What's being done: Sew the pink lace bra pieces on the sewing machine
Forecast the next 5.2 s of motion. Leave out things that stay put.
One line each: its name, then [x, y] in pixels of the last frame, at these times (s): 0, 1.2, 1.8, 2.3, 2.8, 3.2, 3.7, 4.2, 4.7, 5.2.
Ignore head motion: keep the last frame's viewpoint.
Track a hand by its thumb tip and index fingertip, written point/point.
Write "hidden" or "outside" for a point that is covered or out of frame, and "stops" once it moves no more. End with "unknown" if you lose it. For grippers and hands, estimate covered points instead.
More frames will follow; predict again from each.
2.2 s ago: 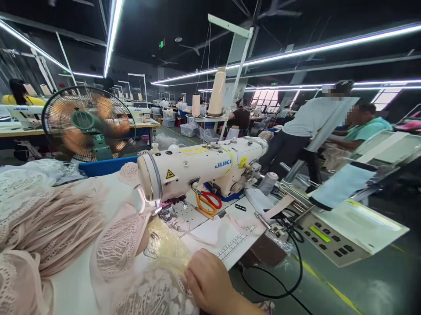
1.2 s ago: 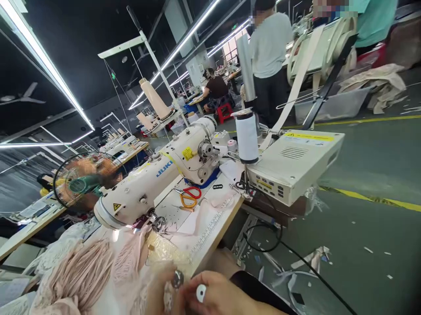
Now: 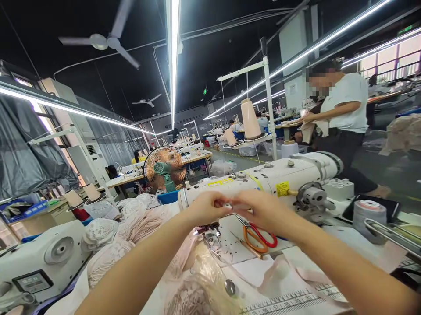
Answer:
left hand: [230, 209]/[230, 206] [245, 173]/[239, 168] [240, 179]/[248, 176] [229, 181]/[232, 182] stops
right hand: [238, 203]/[233, 201] [245, 159]/[249, 154] [244, 178]/[248, 183] [250, 173]/[257, 176] [236, 171]/[241, 172] [244, 172]/[251, 173] [242, 172]/[249, 173] [238, 171]/[244, 172] [237, 172]/[243, 173] [241, 175]/[247, 176]

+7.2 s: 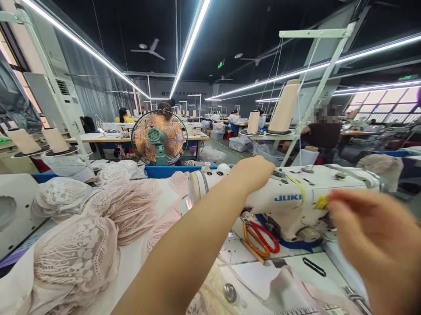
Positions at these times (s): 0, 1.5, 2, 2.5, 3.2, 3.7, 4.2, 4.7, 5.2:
red and orange handled scissors: [257, 235] [324, 280] [257, 242] [266, 245] stops
metal bobbin case: [230, 292] [230, 292] [230, 292] [230, 292] [230, 292] outside outside outside outside
left hand: [261, 173]/[267, 175] [268, 156]/[269, 158] [248, 274]/[248, 275] outside outside [233, 297]/[233, 288] outside outside outside
right hand: [321, 204]/[312, 189] [306, 278]/[302, 273] [258, 238]/[256, 246] outside outside unknown

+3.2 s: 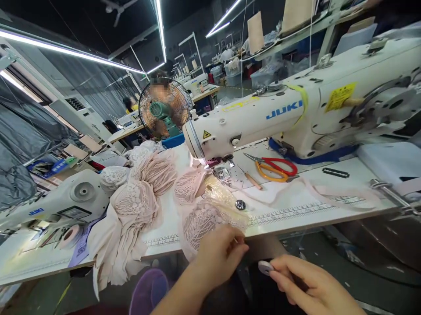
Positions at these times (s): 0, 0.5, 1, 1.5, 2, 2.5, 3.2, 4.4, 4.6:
metal bobbin case: [240, 205] [249, 221] [264, 247] [256, 257] [255, 259] [260, 267] [265, 277] [260, 266] [257, 265]
bobbin wound with pale thread: [265, 268] [263, 264] [261, 259] [258, 255] hidden hidden hidden hidden hidden
left hand: [245, 247]/[245, 240] [238, 206]/[240, 202] [267, 263]/[265, 244] [261, 267]/[256, 248] [256, 265]/[256, 250] [259, 265]/[262, 256] [262, 275]/[269, 266] [261, 269]/[257, 258] [257, 268]/[254, 258]

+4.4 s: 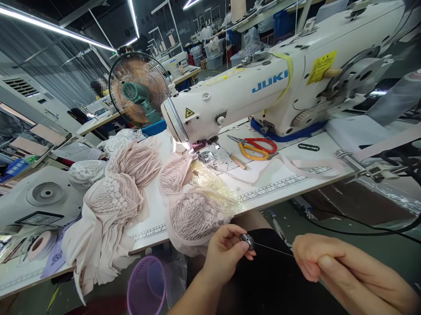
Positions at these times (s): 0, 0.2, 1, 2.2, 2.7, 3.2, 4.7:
metal bobbin case: [247, 241] [245, 241] [253, 249] [252, 252] [251, 249] [254, 249] [261, 266]
left hand: [249, 244]/[244, 234] [246, 244]/[242, 235] [253, 250]/[253, 238] [249, 252]/[253, 243] [249, 251]/[252, 240] [256, 252]/[255, 241] [257, 268]/[257, 254]

